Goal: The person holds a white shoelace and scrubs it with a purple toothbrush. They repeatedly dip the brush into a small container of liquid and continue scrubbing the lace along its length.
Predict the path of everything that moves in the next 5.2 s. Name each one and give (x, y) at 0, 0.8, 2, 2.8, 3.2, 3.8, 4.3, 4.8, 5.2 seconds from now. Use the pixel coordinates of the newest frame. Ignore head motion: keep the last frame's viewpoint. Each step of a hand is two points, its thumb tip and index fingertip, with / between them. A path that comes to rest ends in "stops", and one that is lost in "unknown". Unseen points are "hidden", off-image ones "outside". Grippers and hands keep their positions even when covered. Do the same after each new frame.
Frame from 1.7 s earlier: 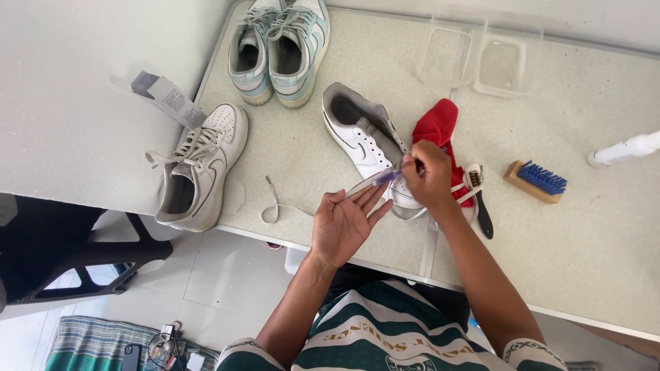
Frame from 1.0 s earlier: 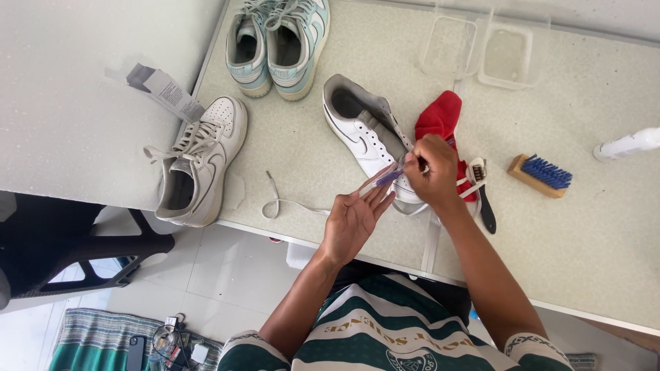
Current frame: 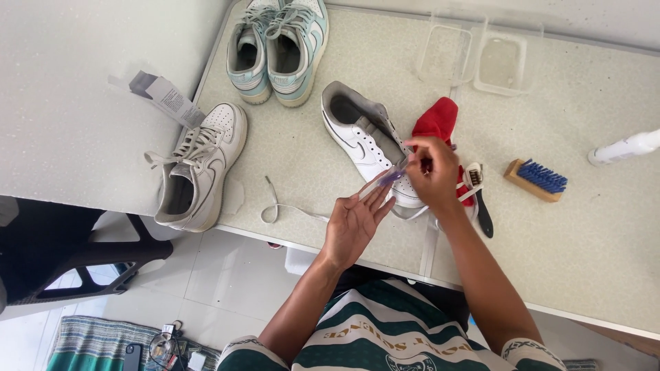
purple toothbrush: (406, 170) (407, 170) (426, 167) (393, 176) (414, 165) (402, 178) (385, 191) (418, 174) (395, 198)
loose white shoelace: (369, 189) (370, 189) (360, 192) (351, 192) (357, 190) (360, 199) (363, 196) stops
left hand: (355, 197)/(384, 171) (356, 198)/(387, 171) (336, 208)/(368, 183) (328, 202)/(364, 177) (331, 202)/(365, 176) (342, 204)/(375, 176) (347, 201)/(381, 171) (342, 201)/(375, 173) (337, 191)/(374, 176)
right hand: (411, 156)/(405, 143) (412, 156)/(405, 141) (431, 158)/(417, 148) (393, 166)/(386, 150) (412, 156)/(408, 138) (400, 168)/(397, 145) (384, 181)/(377, 160) (420, 166)/(404, 151) (391, 189)/(379, 179)

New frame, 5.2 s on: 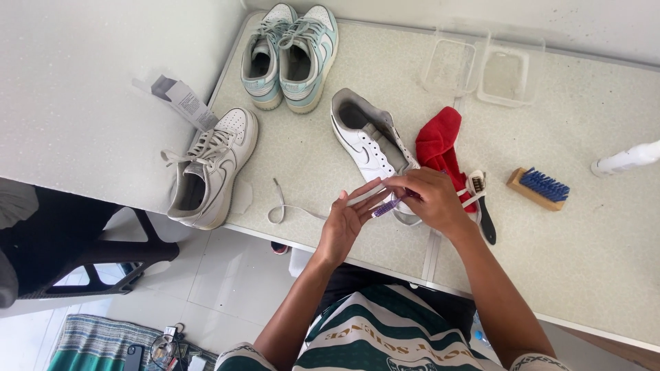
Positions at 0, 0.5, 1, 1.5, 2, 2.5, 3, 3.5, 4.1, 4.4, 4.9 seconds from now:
purple toothbrush: (398, 201) (403, 202) (431, 209) (435, 231) (449, 234) (428, 236) (447, 228) (431, 232) (487, 163) (532, 83) (521, 77)
loose white shoelace: (365, 196) (361, 206) (364, 232) (389, 233) (403, 238) (386, 240) (368, 235) (365, 246) (376, 247) (377, 246) (379, 233)
left hand: (342, 192)/(377, 179) (338, 210)/(369, 195) (346, 241)/(354, 234) (359, 285)/(369, 281) (406, 248)/(413, 223) (384, 244)/(379, 255) (372, 245)/(356, 252) (362, 258)/(364, 233) (363, 271)/(360, 232) (365, 267)/(363, 227) (368, 250)/(368, 212)
right hand: (394, 192)/(383, 182) (392, 189)/(384, 182) (412, 201)/(415, 194) (401, 224)/(405, 199) (411, 223)/(418, 193) (400, 231)/(400, 205) (421, 225)/(421, 203) (410, 230)/(407, 211) (481, 173)/(483, 154) (533, 93)/(534, 74) (519, 81)/(516, 78)

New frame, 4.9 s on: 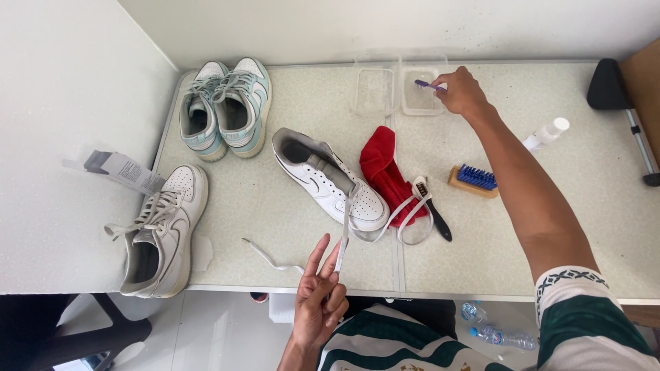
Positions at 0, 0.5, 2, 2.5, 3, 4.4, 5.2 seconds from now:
purple toothbrush: (437, 88) (434, 89) (438, 99) (394, 150) (348, 234) (369, 212) (365, 217)
loose white shoelace: (340, 255) (343, 244) (339, 248) (334, 252) (313, 272) (323, 268) (322, 268)
left hand: (332, 274)/(327, 237) (335, 264)/(329, 226) (330, 265)/(327, 228) (326, 270)/(319, 225) (304, 288)/(302, 240) (312, 288)/(315, 242) (312, 286)/(314, 243)
right hand: (436, 91)/(433, 89) (434, 92)/(431, 89) (440, 107)/(432, 87) (401, 159)/(387, 145) (354, 230)/(344, 232) (361, 222)/(360, 221) (357, 228)/(352, 228)

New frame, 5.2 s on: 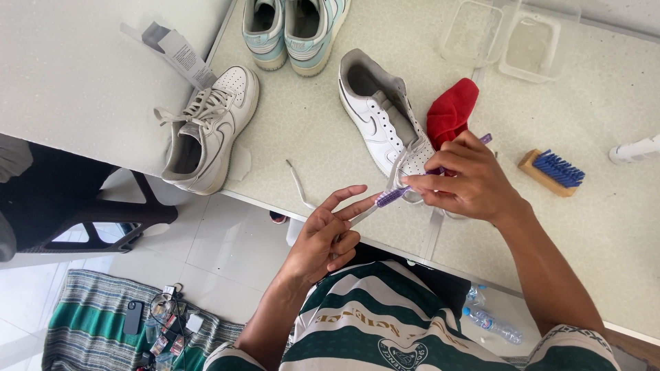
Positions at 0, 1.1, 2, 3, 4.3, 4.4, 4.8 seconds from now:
purple toothbrush: (427, 175) (399, 193) (424, 195) (409, 186) (384, 207) (398, 193) (390, 209)
loose white shoelace: (364, 214) (359, 217) (393, 191) (338, 211) (341, 248) (344, 247) (349, 253)
left hand: (349, 228)/(363, 187) (348, 225)/(365, 182) (367, 176)/(378, 184) (310, 211)/(345, 193) (319, 246)/(355, 216) (319, 247)/(355, 217) (325, 252)/(357, 215)
right hand: (414, 185)/(409, 183) (392, 202)/(384, 190) (418, 197)/(419, 196) (399, 190)/(389, 186) (374, 198)/(370, 192) (390, 179)/(389, 171) (379, 204)/(371, 191)

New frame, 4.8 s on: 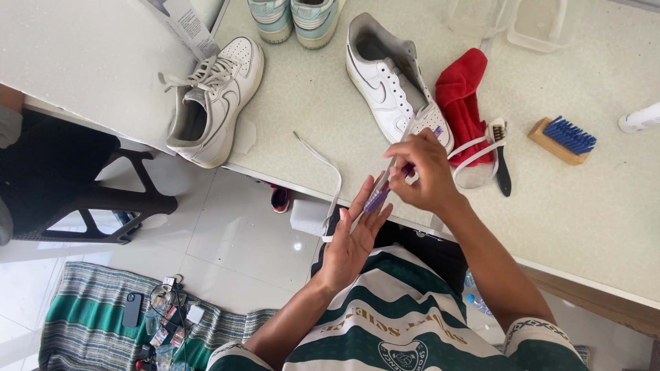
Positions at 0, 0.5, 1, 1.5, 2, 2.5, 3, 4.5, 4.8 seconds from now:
purple toothbrush: (401, 173) (416, 162) (423, 151) (427, 151) (425, 156) (416, 168) (397, 182) (421, 153) (423, 150)
loose white shoelace: (362, 212) (371, 207) (373, 203) (370, 206) (369, 207) (369, 209) (361, 216) (367, 199) (368, 197)
left hand: (338, 210)/(369, 176) (345, 208)/(380, 173) (346, 203)/(383, 169) (343, 199)/(397, 181) (345, 199)/(394, 178) (345, 202)/(391, 174) (348, 201)/(396, 177) (341, 195)/(385, 169) (342, 194)/(385, 171)
right hand: (390, 169)/(382, 155) (408, 156)/(406, 139) (416, 144)/(414, 124) (421, 143)/(413, 123) (417, 148)/(412, 126) (403, 165)/(396, 138) (385, 177)/(384, 165) (419, 142)/(418, 123) (422, 139)/(420, 123)

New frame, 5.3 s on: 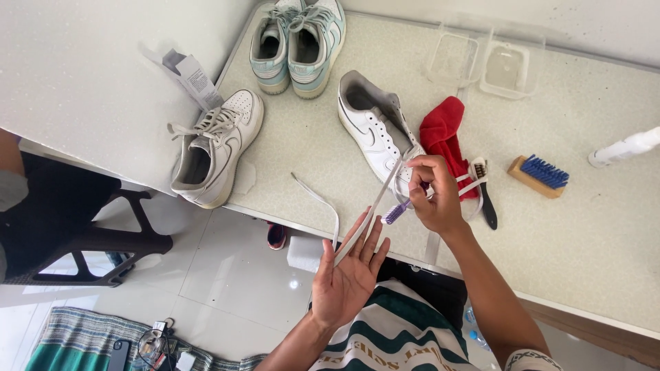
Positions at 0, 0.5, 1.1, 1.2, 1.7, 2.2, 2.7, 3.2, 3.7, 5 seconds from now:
purple toothbrush: (418, 198) (405, 177) (432, 169) (468, 151) (528, 60) (521, 69) (474, 163) (419, 208) (452, 206) (454, 119)
loose white shoelace: (357, 234) (362, 234) (363, 234) (367, 231) (389, 205) (407, 205) (378, 230) (378, 238) (407, 215) (400, 211)
unlaced white sneaker: (379, 131) (379, 131) (379, 131) (379, 131) (396, 134) (392, 134) stops
left hand: (325, 240)/(366, 212) (331, 243)/(371, 212) (332, 241)/(373, 212) (332, 240)/(374, 211) (357, 218)/(385, 193) (387, 194)/(398, 176) (360, 240)/(385, 217) (363, 245)/(406, 235) (391, 193)/(399, 182) (393, 191)/(418, 192)
right hand: (410, 184)/(409, 166) (399, 168)/(395, 151) (427, 156)/(428, 143) (474, 139)/(472, 136) (523, 76)/(527, 57) (519, 77)/(517, 69) (466, 171)/(461, 158) (393, 204)/(395, 189) (417, 205)/(420, 190) (459, 128)/(443, 117)

